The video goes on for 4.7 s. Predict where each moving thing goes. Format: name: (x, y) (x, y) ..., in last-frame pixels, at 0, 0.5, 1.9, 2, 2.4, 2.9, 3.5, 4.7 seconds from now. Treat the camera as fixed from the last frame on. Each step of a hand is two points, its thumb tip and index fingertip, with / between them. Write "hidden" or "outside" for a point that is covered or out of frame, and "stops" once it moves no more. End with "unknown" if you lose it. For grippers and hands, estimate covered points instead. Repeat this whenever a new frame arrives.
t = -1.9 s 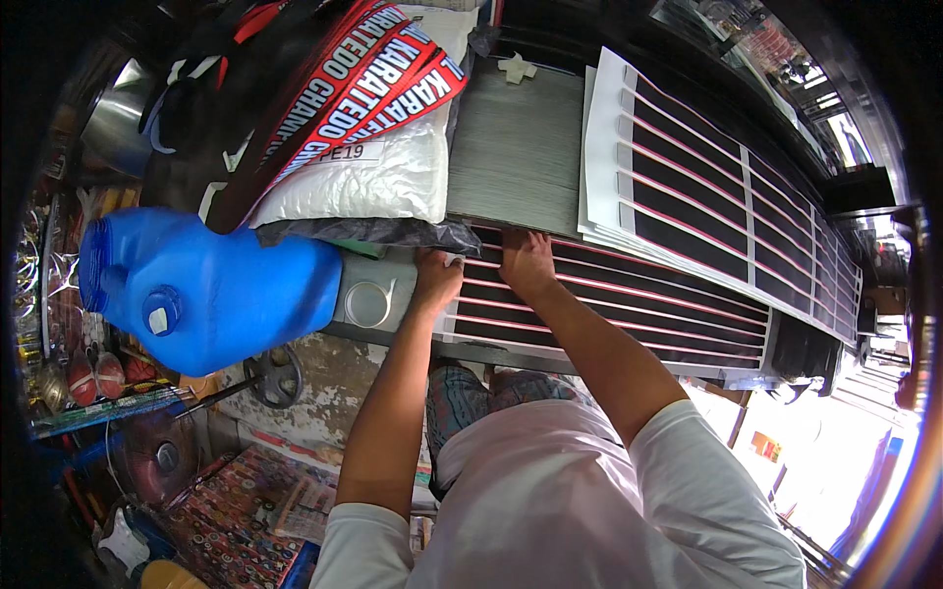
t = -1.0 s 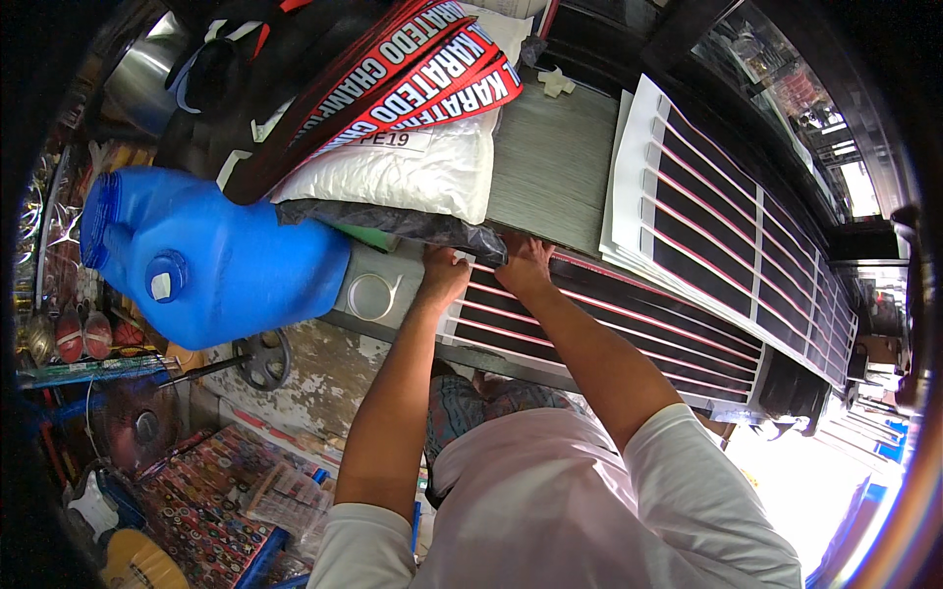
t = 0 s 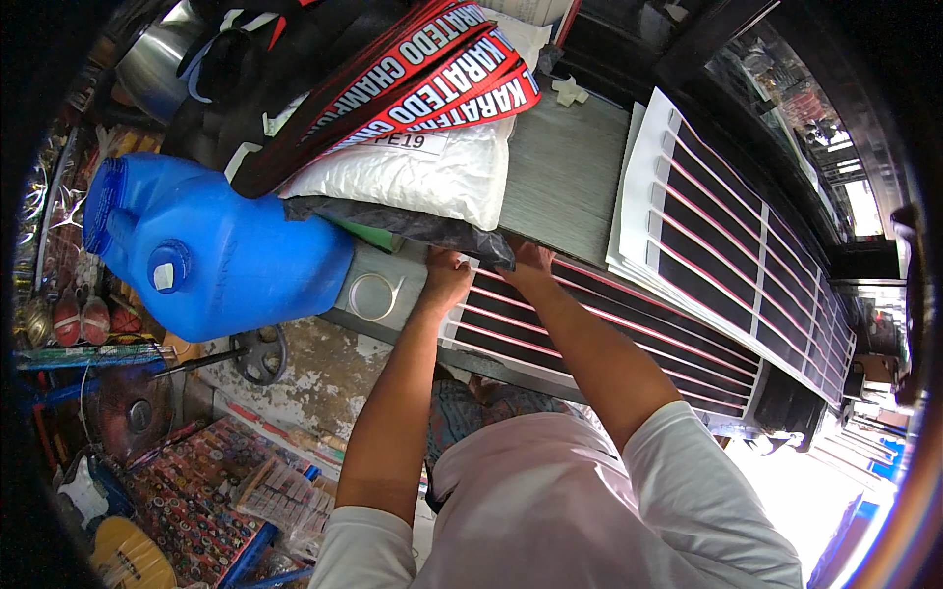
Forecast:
left hand: (462, 264)/(470, 242) (467, 262)/(460, 254) (467, 263)/(468, 250) (467, 264)/(467, 252) (469, 265)/(470, 252) (468, 265)/(469, 239) (467, 263)/(465, 251) (467, 246)/(465, 239)
right hand: (479, 266)/(503, 232) (497, 254)/(500, 238) (470, 260)/(487, 235) (471, 256)/(490, 233) (473, 252)/(493, 232) (482, 274)/(492, 245) (486, 256)/(492, 234) (514, 256)/(522, 240)

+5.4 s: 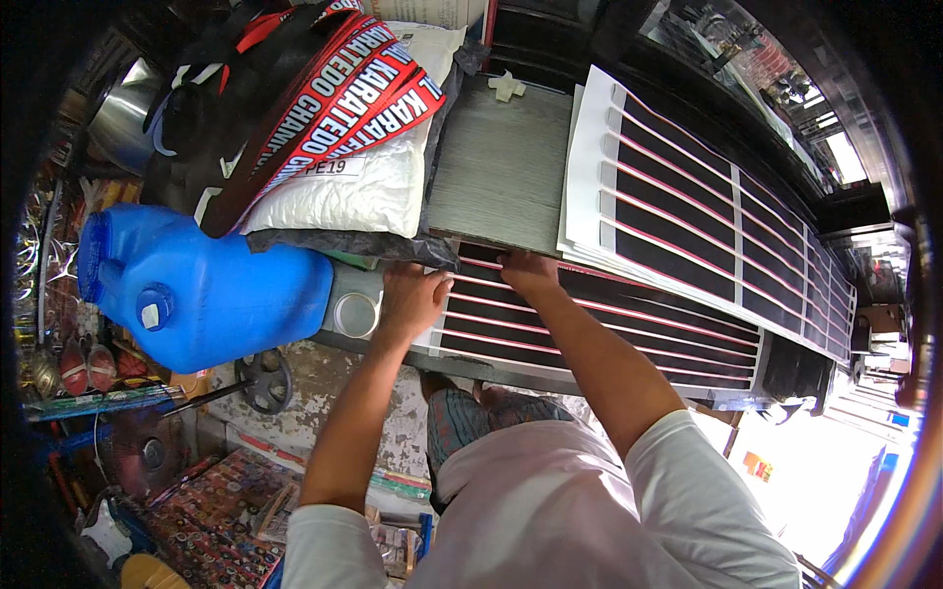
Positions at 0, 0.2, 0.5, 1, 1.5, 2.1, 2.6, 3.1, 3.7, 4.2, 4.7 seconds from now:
left hand: (446, 289)/(443, 268) (428, 339)/(409, 320) (416, 340)/(402, 326) (411, 334)/(395, 327) (416, 324)/(407, 323) (431, 250)/(420, 254) (441, 243)/(433, 249) (445, 250)/(451, 234) (454, 242)/(449, 238) (447, 247)/(446, 239) (445, 241)/(444, 225)
right hand: (498, 261)/(506, 251) (539, 275)/(546, 250) (583, 372)/(586, 360) (606, 408)/(610, 399) (593, 437)/(597, 429) (545, 475)/(548, 471) (510, 492)/(511, 493) (505, 491)/(507, 492) (500, 495)/(502, 494) (499, 496)/(499, 495) (502, 489)/(501, 488)

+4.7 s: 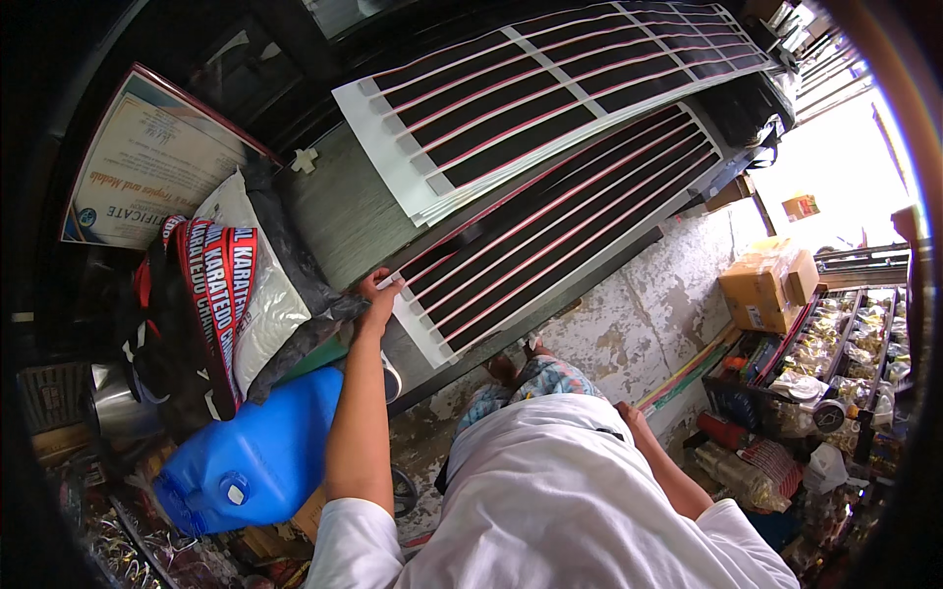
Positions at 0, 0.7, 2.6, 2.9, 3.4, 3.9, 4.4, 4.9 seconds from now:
long white paper sheet with black and red strips: (560, 228) (563, 229) (566, 233) (567, 230) (573, 217) (561, 217) (563, 218) (576, 217)
left hand: (397, 278)/(387, 269) (445, 347)/(436, 335) (445, 351)/(443, 346) (447, 356)/(448, 351) (436, 359)/(437, 351) (458, 381)/(423, 353) (453, 370)/(417, 357) (461, 366)/(428, 355)
right hand: (611, 411)/(610, 411) (609, 409)/(610, 408) (611, 410)/(610, 410) (614, 407)/(616, 408) (629, 364)/(629, 363) (671, 273)/(668, 276) (719, 185)/(723, 178) (706, 180)/(714, 163)

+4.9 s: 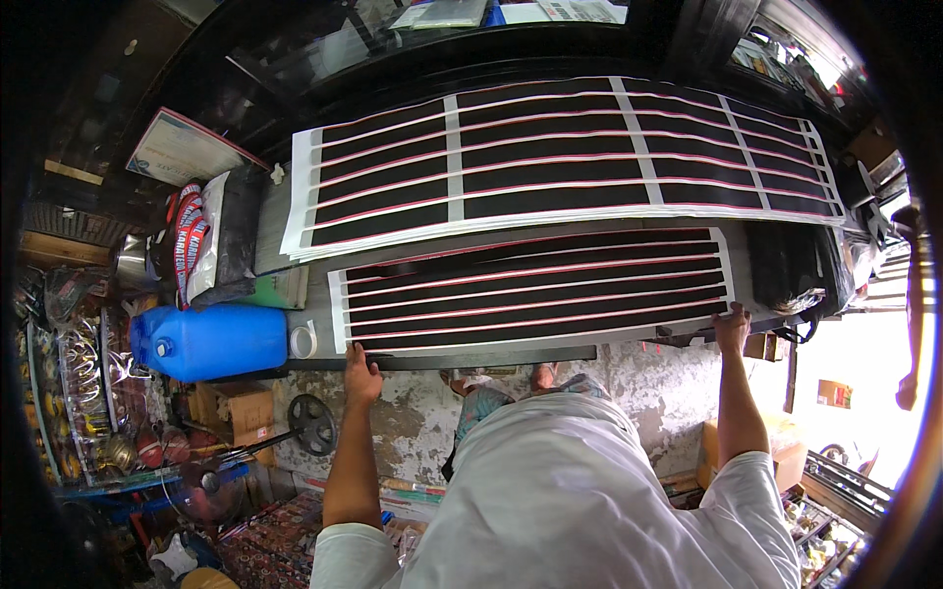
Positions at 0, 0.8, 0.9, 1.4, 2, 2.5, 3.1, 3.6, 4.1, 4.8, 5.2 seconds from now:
left hand: (372, 366)/(354, 343) (372, 347)/(362, 332) (373, 347)/(359, 334) (368, 350)/(348, 340) (365, 327)/(347, 312) (356, 298)/(340, 283) (360, 296)/(345, 285) (358, 296)/(346, 283) (381, 290)/(366, 271) (467, 283)/(446, 262) (438, 279)/(420, 264)
right hand: (715, 316)/(734, 301) (717, 311)/(728, 300) (717, 310)/(727, 300) (720, 298)/(732, 288) (701, 235)/(713, 227) (704, 226)/(715, 214) (708, 225)/(718, 211) (712, 226)/(722, 211) (721, 245)/(731, 230) (657, 327)/(657, 313) (659, 332)/(660, 318)

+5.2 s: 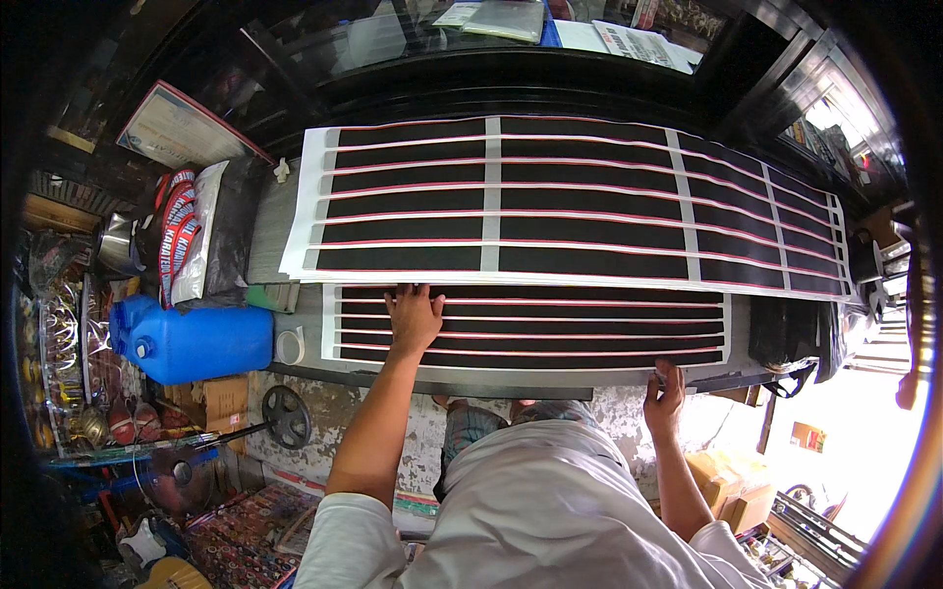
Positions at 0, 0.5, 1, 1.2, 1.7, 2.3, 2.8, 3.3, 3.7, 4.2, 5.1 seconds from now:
left hand: (441, 298)/(424, 279) (440, 301)/(423, 276) (432, 304)/(411, 277) (403, 328)/(382, 304) (378, 330)/(368, 298) (384, 329)/(371, 296) (391, 333)/(379, 298) (395, 329)/(379, 296) (400, 330)/(385, 297) (418, 331)/(407, 296) (316, 353)/(296, 333)
right hand: (656, 379)/(659, 365) (650, 378)/(652, 365) (650, 384)/(652, 371) (644, 389)/(648, 374) (487, 360)/(486, 333) (460, 389)/(463, 361) (463, 396)/(468, 370) unknown

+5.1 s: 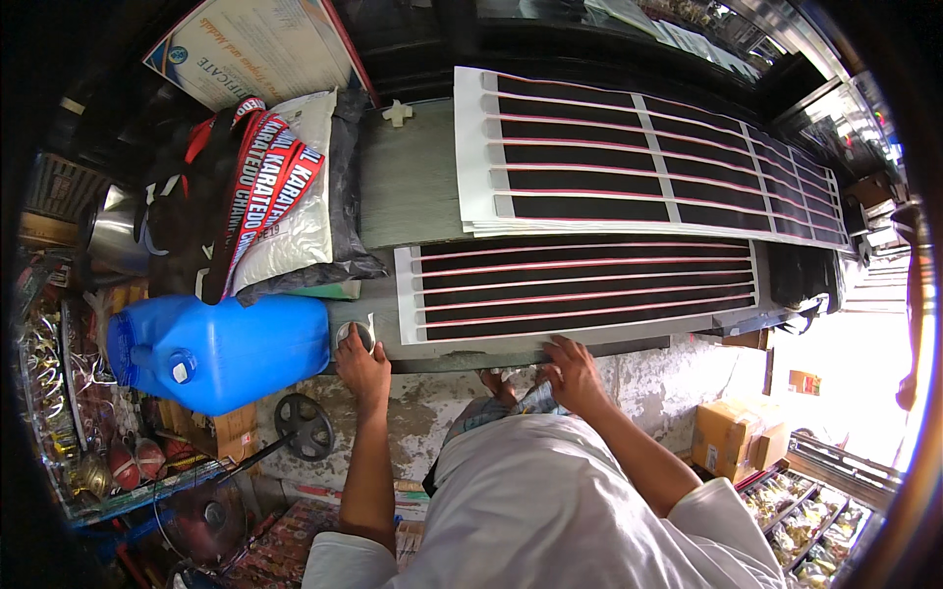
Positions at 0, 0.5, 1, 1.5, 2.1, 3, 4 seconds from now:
right hand: (548, 368)/(547, 346) (491, 316)/(492, 285) (491, 313)/(492, 284) (491, 314)/(493, 284) (496, 335)/(493, 307) (489, 329)/(469, 308) (510, 318)/(498, 296)

